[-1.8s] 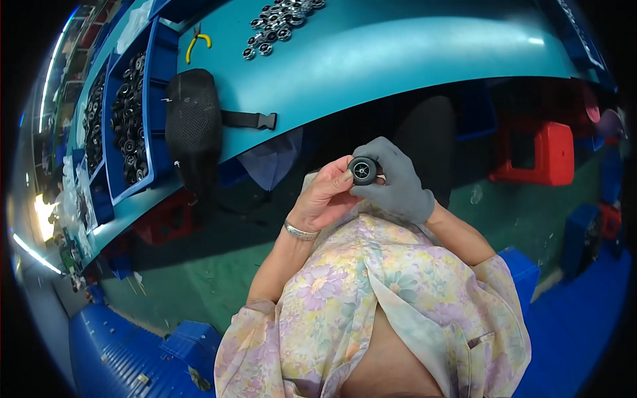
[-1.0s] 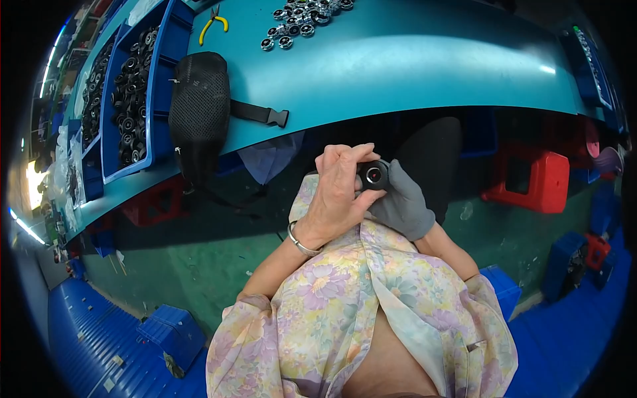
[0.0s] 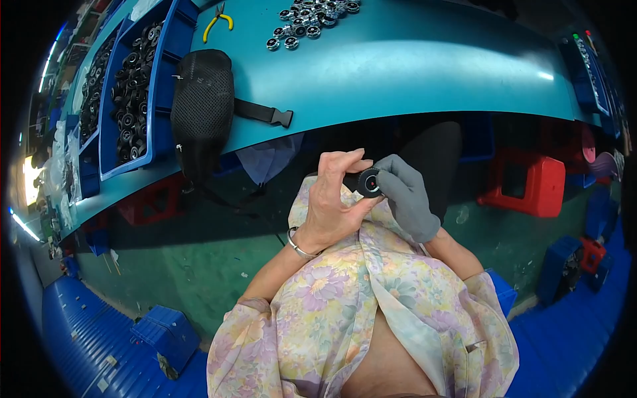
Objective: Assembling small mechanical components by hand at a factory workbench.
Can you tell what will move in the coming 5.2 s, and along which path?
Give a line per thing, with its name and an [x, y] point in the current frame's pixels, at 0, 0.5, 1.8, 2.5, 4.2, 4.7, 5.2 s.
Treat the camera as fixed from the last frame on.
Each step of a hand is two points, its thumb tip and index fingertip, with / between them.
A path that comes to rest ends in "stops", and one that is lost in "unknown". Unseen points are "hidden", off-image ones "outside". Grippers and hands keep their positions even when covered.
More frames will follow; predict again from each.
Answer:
black toy wheel with chrome hub: [371, 183] [365, 180] [362, 171] [368, 185] [360, 181] hidden hidden
left hand: [377, 195]/[364, 151] [358, 179]/[360, 164] [360, 175]/[358, 157] [360, 180]/[360, 187] [353, 171]/[357, 188] [133, 110]/[119, 104] [382, 128]/[383, 112]
right hand: [378, 178]/[374, 180] [373, 174]/[371, 179] [372, 180]/[369, 172] [375, 188]/[370, 173] [376, 178]/[366, 169] [388, 172]/[378, 166] [419, 152]/[415, 144]

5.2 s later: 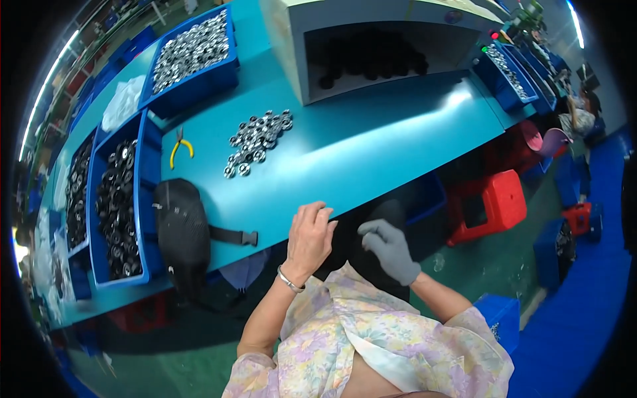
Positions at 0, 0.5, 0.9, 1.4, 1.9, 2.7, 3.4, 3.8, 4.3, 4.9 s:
black rubber tire: hidden hidden hidden [347, 98] [290, 230] [237, 255] [248, 241] [260, 230] [321, 220] [344, 235]
chrome wheel hub: [244, 169] [244, 169] [244, 169] [244, 169] [244, 169] [248, 169] hidden hidden [346, 208] [352, 237]
left hand: [333, 226]/[330, 213] [321, 211]/[315, 199] [322, 211]/[315, 199] [314, 203]/[304, 189] [290, 225]/[296, 220] [211, 246]/[246, 248] [230, 236]/[243, 225] [244, 230]/[254, 216] [310, 221]/[317, 204] [344, 241]/[339, 217]
right hand: [367, 237]/[363, 231] [375, 65]/[370, 61] [363, 49]/[360, 46] [347, 96]/[348, 102] [319, 230]/[324, 234] [255, 175]/[253, 164] [263, 187]/[261, 178] [275, 190]/[276, 181] [343, 217]/[339, 202] [348, 248]/[352, 229]

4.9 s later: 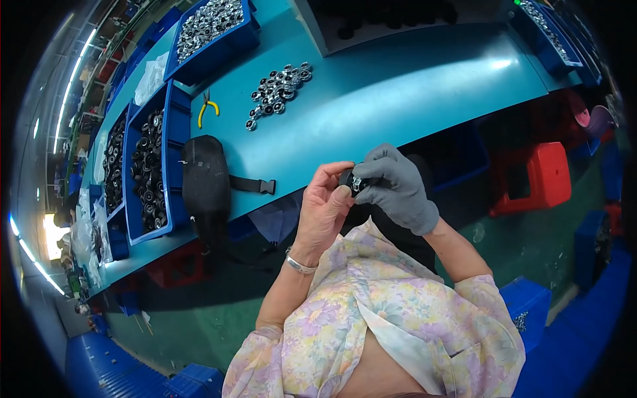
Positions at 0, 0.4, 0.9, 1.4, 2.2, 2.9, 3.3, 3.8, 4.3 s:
black rubber tire: [351, 182] [355, 184] [355, 188] [356, 184] [353, 192] [351, 213] [348, 213] [346, 209] [350, 224]
chrome wheel hub: [357, 183] [361, 185] [378, 179] [364, 186] [354, 195] hidden hidden [346, 210] [349, 227]
left hand: [349, 188]/[349, 163] [352, 190]/[355, 165] [354, 193]/[354, 172] [361, 196]/[353, 169] [356, 202]/[351, 177] [346, 223]/[345, 204] [343, 217]/[342, 206] [342, 214]/[342, 203] [344, 229]/[342, 219]
right hand: [358, 197]/[359, 175] [366, 198]/[368, 176] [387, 182]/[375, 171] [368, 193]/[373, 178] [360, 199]/[358, 181] [350, 214]/[350, 207] [348, 210]/[351, 207] [350, 212]/[350, 206] [353, 226]/[350, 218]

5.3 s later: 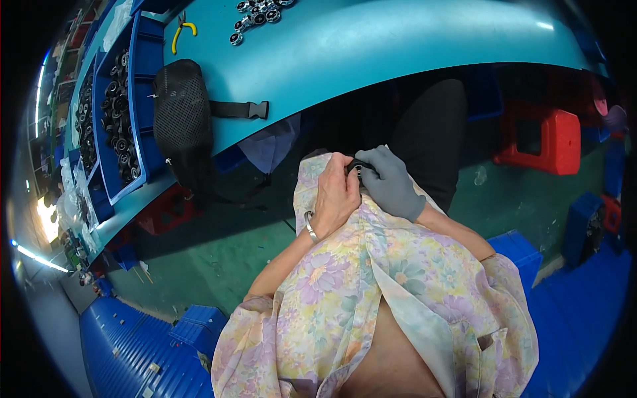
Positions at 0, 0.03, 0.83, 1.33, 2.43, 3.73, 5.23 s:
black rubber tire: [359, 169] [359, 169] [364, 171] [366, 171] [379, 175] [357, 174] hidden
chrome wheel hub: [358, 172] [358, 171] [364, 171] [366, 171] [379, 175] [357, 174] hidden
left hand: [354, 171]/[350, 165] [354, 170]/[350, 164] [356, 169]/[360, 169] [352, 166]/[365, 163] [387, 189]/[371, 147] [372, 190]/[339, 147] [357, 83]/[349, 69]
right hand: [366, 169]/[360, 156] [366, 170]/[360, 155] [366, 188]/[361, 157] [367, 191]/[364, 158] [391, 158]/[362, 158] [372, 165]/[366, 176] outside

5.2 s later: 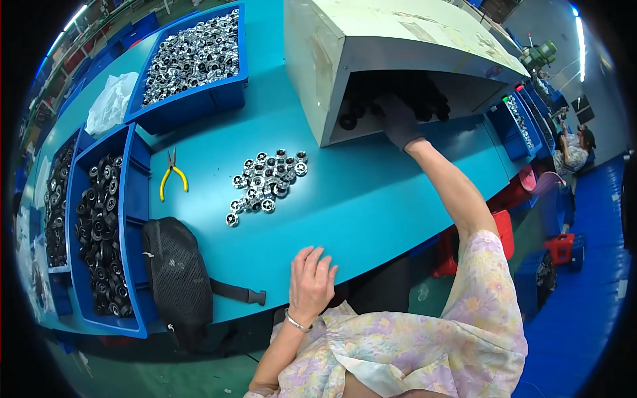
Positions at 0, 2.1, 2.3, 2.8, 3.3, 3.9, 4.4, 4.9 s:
black rubber tire: hidden [295, 300] [304, 310] [336, 299] [360, 314] [372, 314] [374, 316] [369, 314]
chrome wheel hub: [268, 205] [316, 289] [339, 299] [374, 300] [396, 308] [401, 319] [392, 328] [382, 324]
left hand: [334, 270]/[329, 260] [266, 286]/[296, 286] [280, 291]/[311, 300] [331, 300]/[332, 275] [367, 325]/[356, 289] [376, 328]/[368, 301] stops
right hand: [383, 111]/[378, 102] [324, 284]/[317, 269] [343, 292]/[333, 281] [375, 283]/[361, 278] [391, 303]/[377, 291] [393, 318]/[390, 304] [384, 323]/[390, 317] [373, 321]/[377, 297]

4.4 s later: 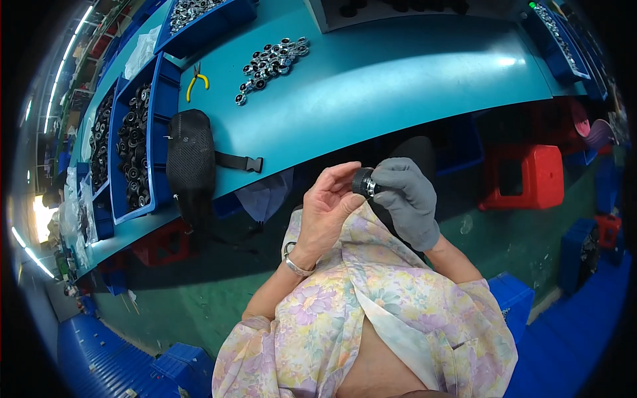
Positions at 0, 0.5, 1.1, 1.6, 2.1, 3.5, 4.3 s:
black rubber tire: [362, 182] [359, 182] [352, 184] [346, 186] [353, 193] [346, 201] [350, 207]
chrome wheel hub: [370, 186] [364, 186] [351, 188] [352, 191] [352, 194] hidden [349, 209]
left hand: [365, 199]/[359, 164] [364, 197]/[360, 170] [346, 193]/[345, 174] [340, 186]/[341, 180] [347, 198]/[346, 186] [340, 204]/[340, 194] [346, 213]/[346, 198]
right hand: [375, 195]/[376, 181] [366, 194]/[370, 163] [352, 189]/[354, 174] [349, 184]/[353, 180] [357, 193]/[354, 184] [349, 201]/[353, 200] [352, 208]/[350, 201]

